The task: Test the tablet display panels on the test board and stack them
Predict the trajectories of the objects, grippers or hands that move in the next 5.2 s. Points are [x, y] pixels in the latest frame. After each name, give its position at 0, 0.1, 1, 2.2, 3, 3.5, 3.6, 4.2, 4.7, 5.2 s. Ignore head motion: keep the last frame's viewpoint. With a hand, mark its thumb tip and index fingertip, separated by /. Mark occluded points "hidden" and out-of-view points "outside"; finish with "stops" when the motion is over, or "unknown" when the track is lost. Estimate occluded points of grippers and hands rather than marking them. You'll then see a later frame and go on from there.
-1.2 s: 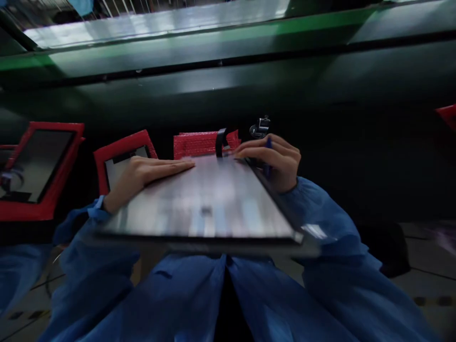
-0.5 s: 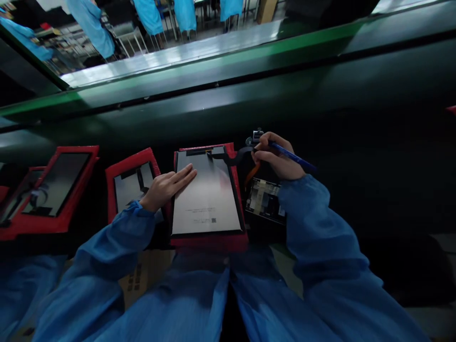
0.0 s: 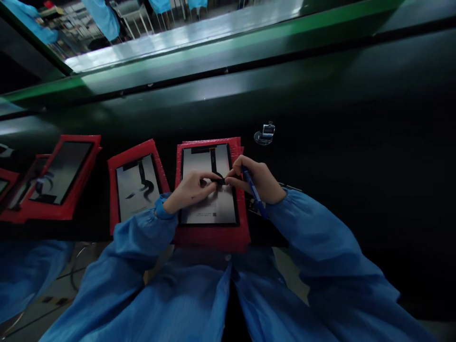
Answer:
blue pen: [254, 192] [253, 192] [271, 182] [276, 185] [230, 220] [262, 192] [257, 194] [257, 169] [254, 177] [251, 178]
orange flex cable: [252, 174] [252, 174] [243, 178] [242, 180] [242, 180] [235, 178] [234, 177] [238, 166] [235, 175] [233, 180]
left hand: [218, 183]/[224, 179] [221, 185]/[226, 185] [176, 176]/[174, 184] [100, 168]/[103, 166] [200, 175]/[211, 167] [204, 170]/[211, 160] [207, 168]/[212, 161] [210, 164]/[211, 159] [211, 162]/[219, 182] [218, 165]/[213, 176]
right hand: [223, 182]/[240, 175] [222, 182]/[239, 176] [235, 165]/[253, 165] [252, 161]/[250, 153] [201, 206]/[209, 216] [238, 180]/[244, 178] [234, 186]/[245, 181] [227, 161]/[240, 162] [223, 167]/[238, 167] [219, 171]/[236, 172]

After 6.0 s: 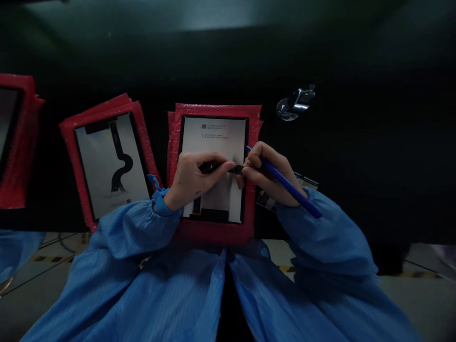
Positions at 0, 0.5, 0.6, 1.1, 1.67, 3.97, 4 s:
tablet display panel: [213, 169] [213, 169] [213, 169] [213, 169] [211, 168] [204, 156] [204, 156]
blue pen: [285, 182] [280, 189] [281, 190] [282, 184] [219, 236] [323, 203] [330, 204]
orange flex cable: [243, 170] [240, 176] [240, 176] [241, 176] [266, 179] stops
left hand: [236, 164]/[232, 168] [239, 170]/[235, 178] [239, 170]/[236, 179] [238, 163]/[233, 170] [188, 187]/[175, 190] unknown
right hand: [236, 170]/[258, 167] [234, 177]/[253, 175] [234, 178]/[253, 174] [236, 175]/[255, 172] [203, 221]/[198, 192] [318, 179]/[311, 173] [325, 180]/[316, 171]

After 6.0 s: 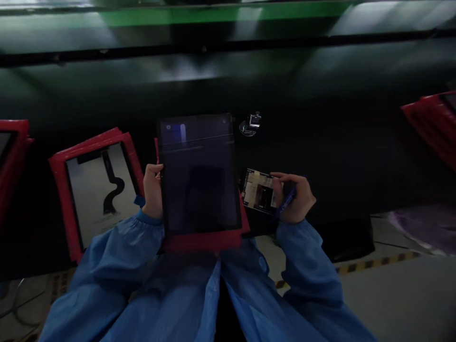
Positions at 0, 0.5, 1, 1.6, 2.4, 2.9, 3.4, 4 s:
tablet display panel: [199, 175] [200, 176] [200, 177] [199, 176] hidden hidden [207, 186] [215, 184]
blue pen: [286, 200] [271, 201] [248, 203] [241, 144] [254, 197] [257, 144] [234, 132] [241, 116]
clear protective film: hidden hidden [200, 177] [198, 174] [181, 193] [200, 177] [182, 129] [156, 132]
right hand: [273, 179]/[275, 180] [206, 191]/[206, 182] [227, 186]/[228, 172] [217, 127]/[229, 135] [234, 202]/[232, 213] [209, 128]/[224, 141] [214, 154]/[207, 75] [220, 110]/[209, 102]

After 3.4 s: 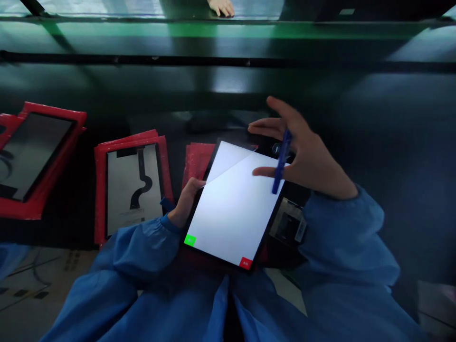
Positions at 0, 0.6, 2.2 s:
blue pen: [281, 161] [283, 140] [299, 127]
clear protective film: [224, 147] [192, 140] [227, 194]
left hand: [207, 180]/[209, 189] [207, 175]/[208, 188] [203, 174]/[203, 178]
right hand: [252, 177]/[265, 101] [263, 131]/[249, 119] [301, 108]/[278, 117]

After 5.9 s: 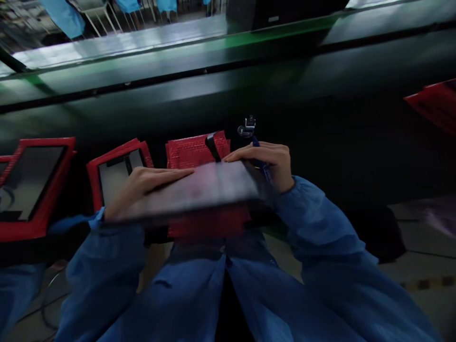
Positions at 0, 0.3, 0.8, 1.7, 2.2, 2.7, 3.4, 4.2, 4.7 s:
tablet display panel: [196, 192] [194, 187] [202, 179] [200, 176] [200, 176] [200, 176] [125, 180] stops
red bubble-wrap sleeve: [207, 188] [207, 188] [207, 188] [207, 188] [207, 188] [204, 185] [127, 183] stops
blue pen: [261, 161] [256, 150] [281, 144] [239, 184] [248, 170] [248, 169] [245, 165] [226, 211] [259, 190]
orange flex cable: hidden [239, 158] [246, 163] [221, 173] [224, 166] [225, 165] [221, 165] [221, 165] [221, 175]
left hand: [173, 181]/[165, 161] [174, 179]/[175, 170] [169, 174]/[187, 164] [216, 176]/[213, 177] [175, 182]/[173, 190] [172, 171]/[179, 175] [99, 182]/[93, 179] [195, 172]/[206, 161] [201, 168]/[204, 177]
right hand: [231, 162]/[227, 165] [230, 150]/[236, 130] [244, 146]/[252, 141] [211, 176]/[226, 173] [221, 161]/[236, 161] [222, 162]/[237, 161] [225, 156]/[230, 150] [197, 201]/[209, 210] [232, 167]/[232, 170]

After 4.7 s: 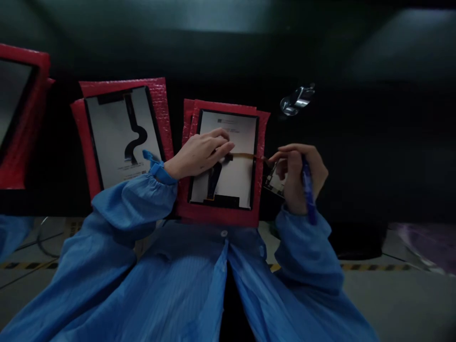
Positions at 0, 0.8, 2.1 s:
blue pen: [309, 190] [311, 189] [278, 188]
orange flex cable: [251, 157] [271, 161] [256, 160]
left hand: [233, 144]/[227, 154] [255, 145]/[244, 157] [252, 153]/[245, 158]
right hand: [278, 151]/[273, 155] [275, 154]/[295, 164] [257, 153]/[273, 167]

